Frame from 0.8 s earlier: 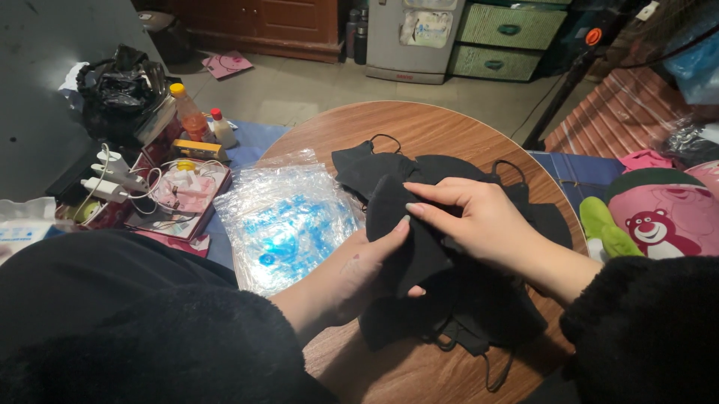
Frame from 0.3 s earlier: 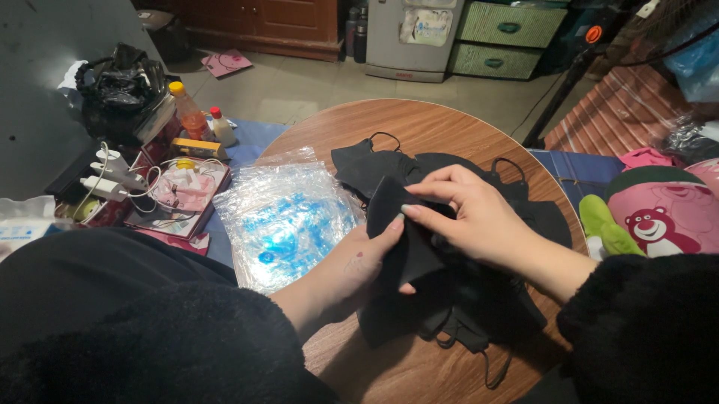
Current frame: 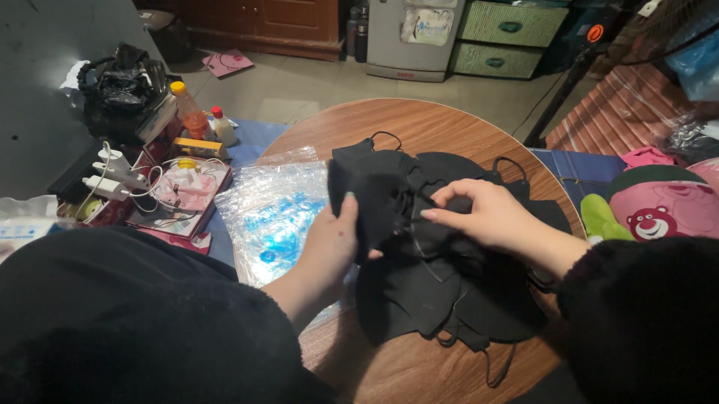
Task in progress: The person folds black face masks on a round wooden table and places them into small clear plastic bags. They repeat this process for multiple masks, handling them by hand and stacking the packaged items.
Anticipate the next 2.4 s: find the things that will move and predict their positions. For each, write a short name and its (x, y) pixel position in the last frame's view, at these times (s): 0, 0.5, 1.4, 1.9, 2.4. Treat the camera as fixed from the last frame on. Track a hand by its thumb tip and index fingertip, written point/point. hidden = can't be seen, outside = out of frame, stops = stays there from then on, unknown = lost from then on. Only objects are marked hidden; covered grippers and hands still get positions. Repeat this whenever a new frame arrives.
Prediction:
stack of folded black face masks: (365, 210) (356, 210) (365, 211) (366, 214) (392, 233)
black face mask: (447, 228) (447, 228) (444, 224) (444, 177) (410, 224)
left hand: (355, 189)/(362, 208) (350, 191)/(359, 208) (361, 191)/(367, 209) (361, 193)/(370, 214) (411, 189)/(423, 222)
right hand: (429, 216)/(436, 210) (441, 235)/(454, 195) (445, 234)/(466, 201) (464, 154)/(470, 150) (415, 194)/(412, 171)

